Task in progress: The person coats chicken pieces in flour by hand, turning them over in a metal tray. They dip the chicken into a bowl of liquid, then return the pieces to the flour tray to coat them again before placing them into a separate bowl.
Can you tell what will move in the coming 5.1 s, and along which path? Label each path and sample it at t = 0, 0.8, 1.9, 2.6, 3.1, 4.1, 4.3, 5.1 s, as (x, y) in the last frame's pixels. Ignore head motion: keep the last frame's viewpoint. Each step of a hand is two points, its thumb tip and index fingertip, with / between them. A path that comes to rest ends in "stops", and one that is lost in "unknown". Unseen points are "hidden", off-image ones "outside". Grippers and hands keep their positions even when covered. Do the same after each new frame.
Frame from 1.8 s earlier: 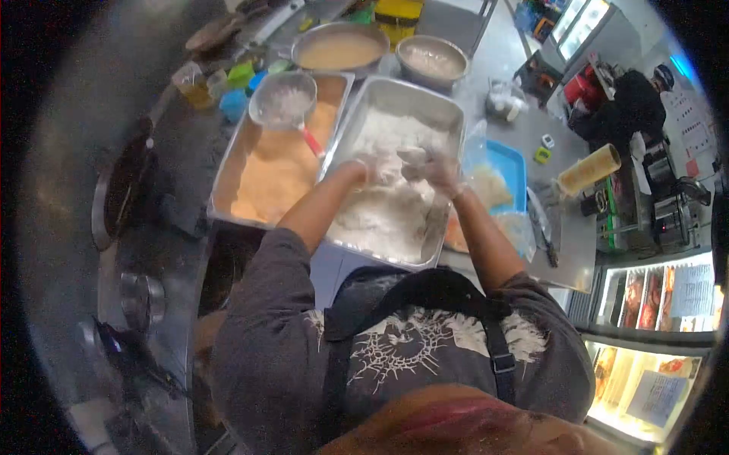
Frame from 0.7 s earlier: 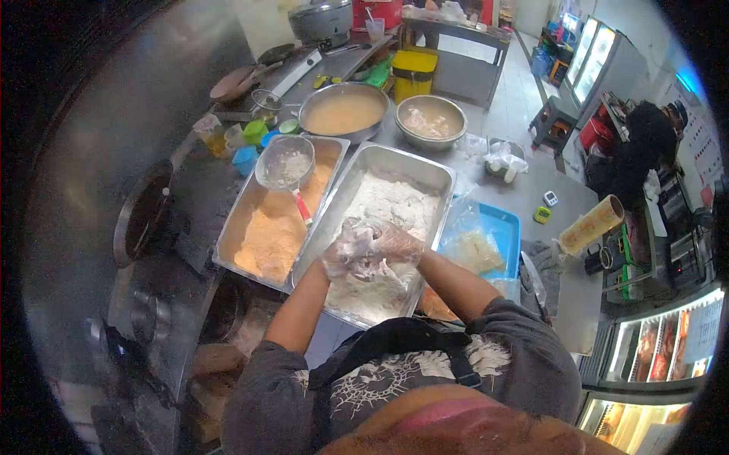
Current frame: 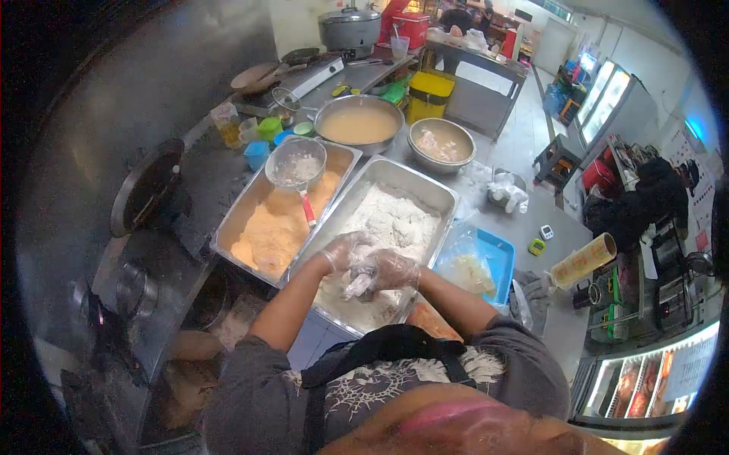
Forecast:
handful of floured chicken pieces: (361, 276) (386, 229) (443, 131) hidden hidden hidden hidden hidden
left hand: (364, 263)/(368, 244) (333, 301)/(341, 278) (334, 310)/(324, 297) (332, 308)/(324, 293) (338, 299)/(331, 277) (351, 261)/(355, 251) (347, 252)/(355, 250) (343, 276)/(341, 264)
right hand: (372, 288)/(356, 273) (387, 231)/(385, 221) (446, 122)/(451, 117) (442, 141)/(446, 139) (393, 194)/(385, 187) (375, 237)/(367, 220) (365, 244)/(359, 233) (358, 253)/(349, 246)

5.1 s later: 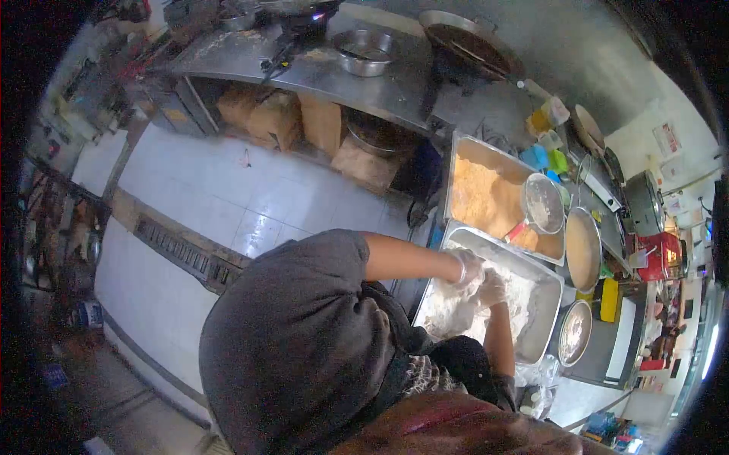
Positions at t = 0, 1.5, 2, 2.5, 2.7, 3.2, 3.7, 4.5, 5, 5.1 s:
handful of floured chicken pieces: (481, 280) (486, 318) (500, 315) (577, 332) (573, 329) hidden hidden hidden hidden hidden
handful of floured chicken pieces: hidden hidden hidden (493, 328) (493, 328) (493, 328) (493, 328) (515, 327) (521, 335) (513, 336)
left hand: (465, 282)/(474, 276) (472, 281)/(475, 279) (462, 271)/(468, 276) (459, 273)/(464, 269) (457, 273)/(461, 271) (451, 268)/(457, 267) (462, 270)/(466, 266) (461, 317)/(480, 308) (478, 315)/(488, 310) (488, 310)/(496, 304)
right hand: (479, 286)/(484, 276) (491, 314)/(497, 320) (496, 314)/(502, 322) (573, 334)/(576, 338) (573, 332)/(577, 335) (572, 346)/(574, 348) (578, 330)/(579, 329) (530, 328)/(537, 324) (528, 340)/(536, 333) (525, 341)/(533, 333)

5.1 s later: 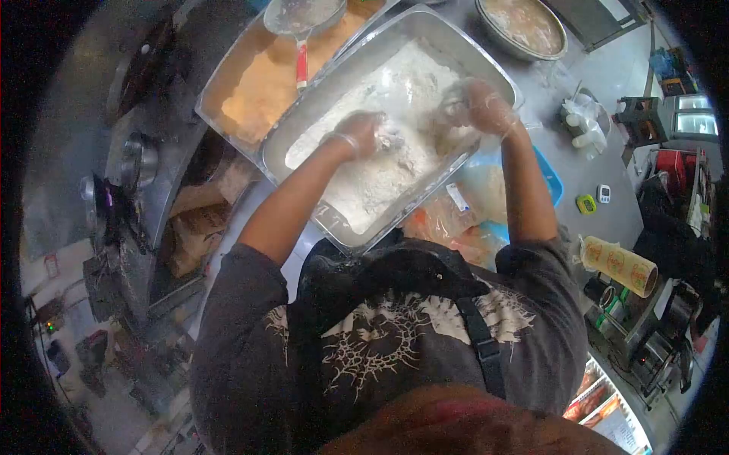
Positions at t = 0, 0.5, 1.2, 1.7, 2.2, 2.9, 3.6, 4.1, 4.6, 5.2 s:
handful of floured chicken pieces: (457, 107) (411, 120) (458, 102) (446, 97) (504, 38) (520, 21) hidden hidden hidden hidden
handful of floured chicken pieces: hidden hidden hidden hidden hidden hidden (400, 119) (398, 166) (383, 131) (378, 160)
left hand: (383, 139)/(385, 121) (397, 97)/(412, 90) (405, 124)/(403, 99) (382, 120)/(375, 102) (341, 158)/(339, 128) (327, 180)/(320, 156) (365, 184)/(379, 161) (386, 190)/(400, 176) (351, 146)/(358, 132) (353, 133)/(353, 116)
right hand: (455, 109)/(453, 91) (435, 139)/(418, 111) (460, 105)/(470, 92) (445, 103)/(450, 86) (515, 28)/(519, 29) (529, 5)/(534, 8) (396, 123)/(398, 105) (390, 166)/(393, 164) (384, 150)/(388, 125) (381, 165)/(380, 137)

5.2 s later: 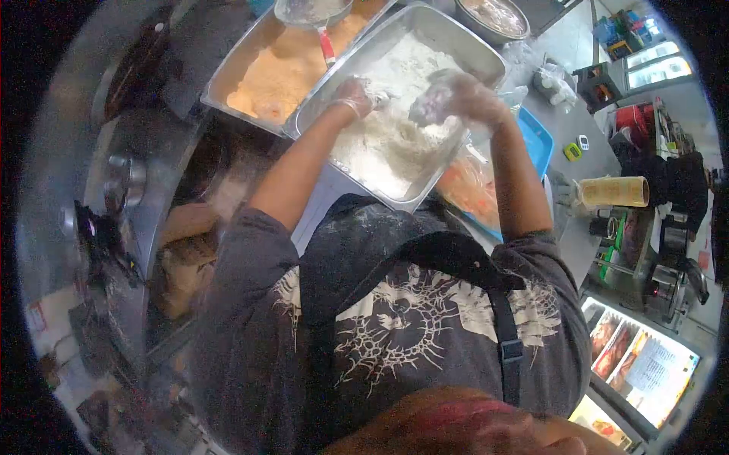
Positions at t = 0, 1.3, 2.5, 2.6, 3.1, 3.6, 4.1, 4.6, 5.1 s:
handful of floured chicken pieces: (428, 107) (425, 102) (461, 68) (461, 60) (466, 64) (486, 44) (471, 50) (492, 40) (471, 44)
left hand: (385, 99)/(381, 87) (378, 126)/(379, 120) (416, 120)/(412, 111) (420, 131)/(416, 121) (407, 136)/(403, 128) (404, 129)/(405, 124) (444, 123)/(439, 118) (449, 72)/(443, 61) (398, 103)/(389, 93)
right hand: (434, 108)/(426, 89) (435, 107)/(434, 102) (464, 76)/(472, 67) (466, 73)/(473, 65) (467, 72)/(472, 64) (490, 48)/(482, 42) (471, 56)/(475, 56) (492, 48)/(499, 43) (478, 53)/(480, 48)

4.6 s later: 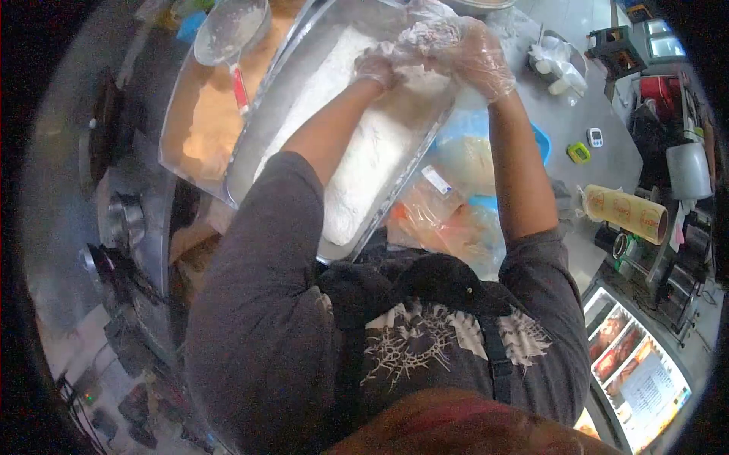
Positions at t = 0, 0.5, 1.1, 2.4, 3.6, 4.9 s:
handful of floured chicken pieces: (427, 36) (396, 50) (395, 57) (376, 103) outside hidden
left hand: (400, 73)/(393, 57) (329, 138)/(322, 123) (329, 125)/(331, 111) (328, 216)/(324, 196) (304, 219)/(301, 201) (306, 215)/(300, 200)
right hand: (425, 52)/(442, 36) (407, 62)/(414, 51) (392, 66)/(399, 58) (386, 113)/(392, 98) outside outside

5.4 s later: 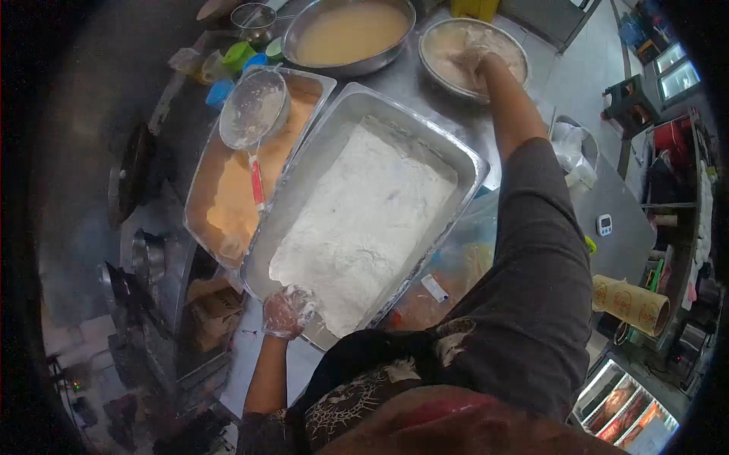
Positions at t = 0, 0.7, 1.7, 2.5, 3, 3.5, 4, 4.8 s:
round metal colander bowl: (473, 58) (473, 58) (477, 55) (488, 54) (476, 56) (473, 54) (477, 51) (470, 56)
left hand: (309, 311)/(304, 294) (308, 310)/(302, 294) (309, 312)/(301, 296) (309, 307)/(302, 295) (326, 291)/(317, 285) (324, 287)/(315, 284) (322, 287)/(314, 283) (319, 292)/(314, 283)
right hand: (449, 58)/(461, 55) (478, 71)/(481, 68) (526, 64)/(527, 59) (527, 85)/(527, 89) (500, 76)/(498, 77) (491, 81)/(495, 89) (496, 77)/(503, 83) (482, 86)/(493, 84)

